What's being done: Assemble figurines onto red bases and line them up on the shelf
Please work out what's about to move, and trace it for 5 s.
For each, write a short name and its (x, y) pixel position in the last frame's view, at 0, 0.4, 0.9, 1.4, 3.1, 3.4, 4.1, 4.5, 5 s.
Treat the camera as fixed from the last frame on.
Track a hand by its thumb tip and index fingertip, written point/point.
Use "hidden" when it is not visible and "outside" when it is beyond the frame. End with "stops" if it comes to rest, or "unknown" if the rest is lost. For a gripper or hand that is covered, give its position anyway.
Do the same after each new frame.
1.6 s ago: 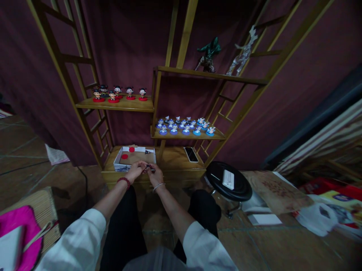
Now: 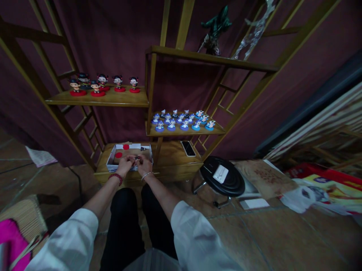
round red base: (118, 155) (118, 155) (118, 155) (118, 155) hidden hidden (129, 152) (128, 153) (129, 155)
left hand: (137, 158)/(136, 157) (136, 154)/(135, 154) (133, 154)/(133, 153) (127, 158)/(129, 156) (122, 155)/(123, 154) (123, 155)/(123, 155) (132, 153)/(131, 152) (127, 150)/(131, 149) (125, 153)/(131, 150)

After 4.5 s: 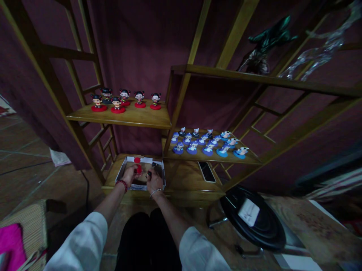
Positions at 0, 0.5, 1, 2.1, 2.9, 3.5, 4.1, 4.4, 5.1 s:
small black-haired doll figurine: (148, 175) (149, 176) (150, 178) (152, 181) (151, 184) (151, 185) (152, 186) stops
round red base: (139, 170) (139, 176) (141, 183) (145, 190) (145, 192) (145, 193) (146, 195) stops
left hand: (137, 168)/(142, 166) (135, 174)/(142, 170) (139, 181)/(143, 178) (141, 186)/(145, 186) (140, 188)/(145, 188) (140, 188)/(145, 188) (141, 187)/(148, 189) (140, 188)/(148, 190) (140, 191)/(146, 190)
right hand: (150, 176)/(149, 171) (150, 177)/(149, 171) (150, 178)/(150, 172) (153, 181)/(152, 175) (151, 186)/(151, 177) (151, 187)/(150, 177) (151, 192)/(149, 180) (151, 194)/(148, 183) (150, 194)/(148, 184)

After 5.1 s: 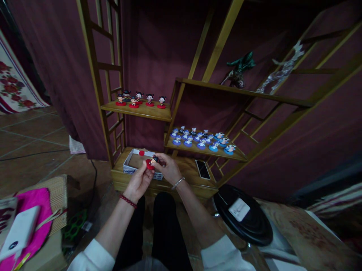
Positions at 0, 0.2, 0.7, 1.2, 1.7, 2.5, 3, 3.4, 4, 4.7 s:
right hand: (153, 163)/(152, 157) (153, 162)/(153, 158) (153, 163)/(152, 158) (152, 163)/(152, 157) (152, 163)/(150, 156) (152, 162)/(148, 152) (153, 161)/(149, 152) (152, 161)/(149, 153) (152, 160)/(149, 151) (149, 165)/(149, 150)

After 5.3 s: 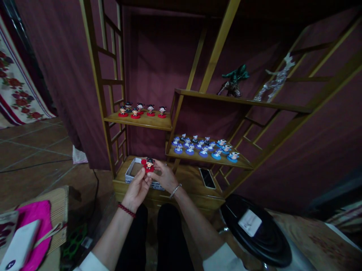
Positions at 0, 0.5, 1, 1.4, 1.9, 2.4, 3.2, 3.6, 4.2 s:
small black-haired doll figurine: (149, 163) (148, 163) (147, 158) (148, 155) (147, 148) (148, 135) (151, 114) stops
round red base: (149, 169) (148, 168) (147, 163) (146, 160) (146, 154) (147, 142) (151, 120) stops
left hand: (146, 169)/(147, 166) (144, 167)/(146, 164) (143, 163)/(143, 161) (143, 159)/(142, 156) (143, 151)/(141, 149) (142, 140)/(141, 137) (142, 128)/(145, 118) (143, 127)/(147, 118) (149, 126)/(149, 119)
right hand: (149, 174)/(148, 160) (148, 173)/(148, 159) (146, 167)/(146, 156) (146, 165)/(147, 151) (145, 158)/(146, 144) (146, 145)/(148, 132) (149, 124)/(152, 109) (149, 122)/(152, 108) (148, 121)/(151, 106)

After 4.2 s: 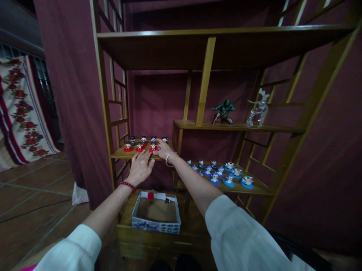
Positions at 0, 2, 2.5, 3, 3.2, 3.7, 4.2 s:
left hand: (154, 160)/(154, 153) (151, 161)/(152, 156) (151, 160)/(152, 155) (151, 163)/(152, 156) (150, 168)/(152, 155) (151, 175)/(151, 157) (158, 194)/(160, 185)

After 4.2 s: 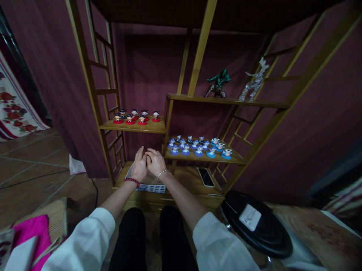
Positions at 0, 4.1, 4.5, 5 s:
left hand: (147, 161)/(150, 153) (161, 173)/(161, 173) (158, 174)/(162, 176) (154, 177)/(158, 174)
right hand: (149, 157)/(144, 153) (163, 174)/(160, 169) (164, 174)/(161, 170) (162, 176)/(160, 173)

